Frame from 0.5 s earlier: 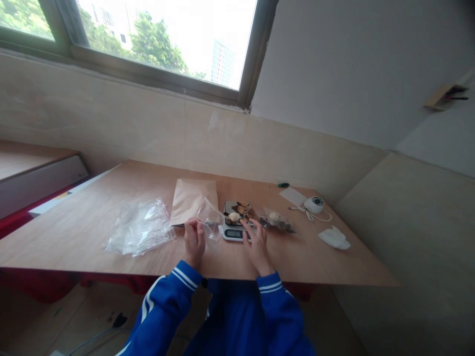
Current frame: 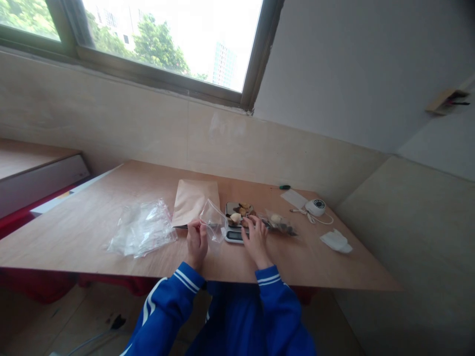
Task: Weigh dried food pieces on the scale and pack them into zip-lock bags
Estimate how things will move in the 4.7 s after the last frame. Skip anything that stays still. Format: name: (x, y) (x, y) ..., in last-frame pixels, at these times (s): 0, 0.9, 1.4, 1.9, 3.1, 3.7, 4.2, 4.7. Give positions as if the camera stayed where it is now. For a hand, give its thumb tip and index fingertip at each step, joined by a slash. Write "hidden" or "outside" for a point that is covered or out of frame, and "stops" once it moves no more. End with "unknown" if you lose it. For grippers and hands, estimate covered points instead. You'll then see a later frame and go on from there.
clear zip-lock bag: (212, 220) (218, 225) (220, 226) (218, 229) (218, 231) (219, 232) (219, 232) (215, 234)
small bunch of dried slices: (247, 221) (224, 218) hidden hidden hidden hidden hidden hidden
pale round dried food piece: (235, 218) (235, 217) (235, 217) (224, 213) (216, 245) stops
bunch of brown and black dried pieces: (244, 210) (244, 210) (244, 210) (244, 210) (238, 212) (241, 213) (232, 211) (214, 228)
left hand: (202, 227)/(202, 225) (208, 229)/(208, 229) (208, 230)/(209, 230) (209, 230)/(209, 231) (207, 230)/(207, 232) stops
right hand: (245, 228)/(243, 219) (232, 220)/(229, 214) (234, 222)/(233, 214) (228, 215)/(230, 218) (234, 217)/(235, 208) (238, 215)/(237, 208) (237, 216)/(235, 209) (245, 217)/(241, 210)

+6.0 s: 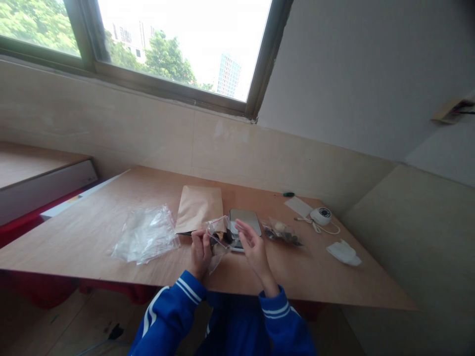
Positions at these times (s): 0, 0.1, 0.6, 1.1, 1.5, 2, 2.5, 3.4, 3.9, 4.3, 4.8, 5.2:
clear zip-lock bag: (218, 242) (218, 241) (229, 243) (225, 252) (225, 247) (235, 250) (232, 249) (232, 248) (233, 255) stops
pale round dried food piece: (218, 250) (218, 249) (220, 256) (223, 263) (227, 261) (232, 259) (236, 257) (241, 257) (241, 266) stops
bunch of brown and black dried pieces: (223, 237) (222, 237) (231, 244) (230, 250) (226, 248) (241, 250) (225, 249) (229, 245) (230, 251) stops
left hand: (205, 235)/(206, 236) (203, 235)/(204, 236) (219, 251)/(224, 245) (219, 238)/(216, 221) (216, 236)/(208, 231) (219, 239)/(209, 232) (215, 237)/(214, 233) (212, 231)/(212, 230) (220, 237)/(218, 240) (214, 232)/(213, 239) (216, 233)/(215, 237) (218, 234)/(216, 239)
right hand: (241, 233)/(237, 222) (243, 235)/(242, 225) (238, 238)/(234, 224) (233, 230)/(224, 230) (246, 242)/(238, 237) (255, 238)/(252, 237) (252, 243)/(250, 238) (256, 244)/(253, 244) (257, 246)/(251, 245) (254, 249)/(250, 245) (256, 248)/(251, 247) (259, 248)/(256, 248)

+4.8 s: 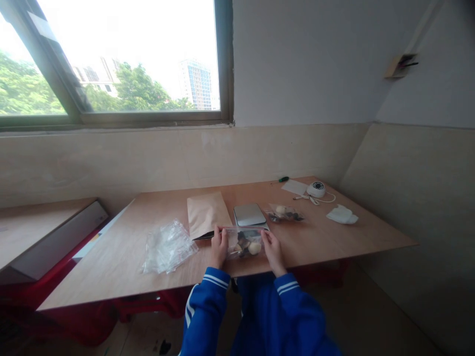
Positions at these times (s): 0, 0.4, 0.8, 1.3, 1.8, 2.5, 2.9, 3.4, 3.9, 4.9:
left hand: (226, 229)/(226, 233) (228, 229)/(227, 235) (229, 231)/(227, 237) (228, 229)/(229, 230) (230, 231)/(231, 232) (231, 231)/(230, 234) (232, 231)/(232, 232) (234, 232)/(233, 233) stops

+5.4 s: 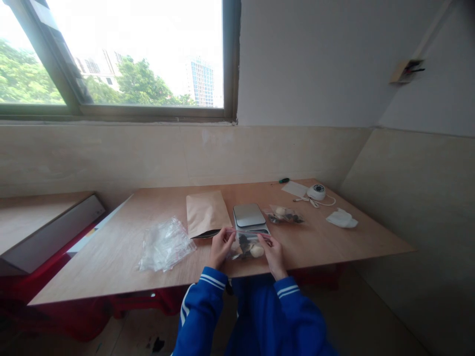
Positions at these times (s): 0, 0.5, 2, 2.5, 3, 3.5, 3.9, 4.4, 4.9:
right hand: (259, 235)/(259, 235) (257, 237)/(255, 234) (255, 239)/(254, 237) (256, 239)/(255, 238) (253, 239)/(252, 237) (252, 240)/(251, 239) (256, 237)/(257, 227) (247, 236)/(246, 236) (250, 234)/(246, 237)

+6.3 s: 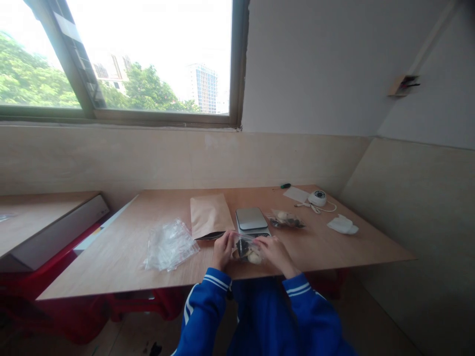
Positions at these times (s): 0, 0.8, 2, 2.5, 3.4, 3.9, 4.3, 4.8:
clear zip-lock bag: (246, 248) (284, 233) (285, 223) stops
brown paper pouch: (212, 217) (212, 217) (212, 217) (212, 213) (216, 220) (216, 218) (218, 213) (219, 209)
pale round dried food piece: (255, 257) (291, 241) hidden (297, 227) stops
bunch of brown and black dried pieces: (243, 248) (278, 236) (284, 228) stops
handful of mixed dried food pieces: hidden hidden hidden hidden hidden hidden (218, 229) (226, 221)
left hand: (233, 234)/(236, 241) (232, 235)/(239, 250) (218, 236)/(223, 231) (211, 227)/(213, 223) (217, 222)/(219, 220) (216, 223)/(218, 221) (217, 215)/(218, 214) (218, 209)/(218, 208)
right hand: (257, 242)/(252, 242) (297, 229)/(294, 228) (284, 237)/(295, 224) (280, 239)/(272, 234) (205, 229)/(203, 228) unknown

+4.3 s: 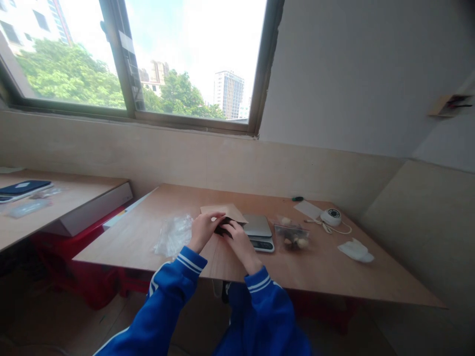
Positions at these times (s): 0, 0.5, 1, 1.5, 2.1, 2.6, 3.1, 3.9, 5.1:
handful of mixed dried food pieces: (223, 229) (231, 223) (255, 220) (256, 222) stops
left hand: (223, 216)/(224, 215) (226, 211)/(225, 210) (226, 214)/(226, 212) (226, 218)/(225, 217) (226, 220)/(225, 218) (225, 221)/(225, 220) (223, 222)/(222, 221) (213, 236)/(217, 230) (211, 230)/(212, 227)
right hand: (226, 233)/(218, 226) (234, 229)/(230, 221) (257, 220)/(253, 216) (263, 223)/(260, 218) (263, 226)/(261, 225) (258, 239)/(256, 234) (264, 230)/(263, 231) (264, 227)/(263, 224) (233, 249)/(226, 240)

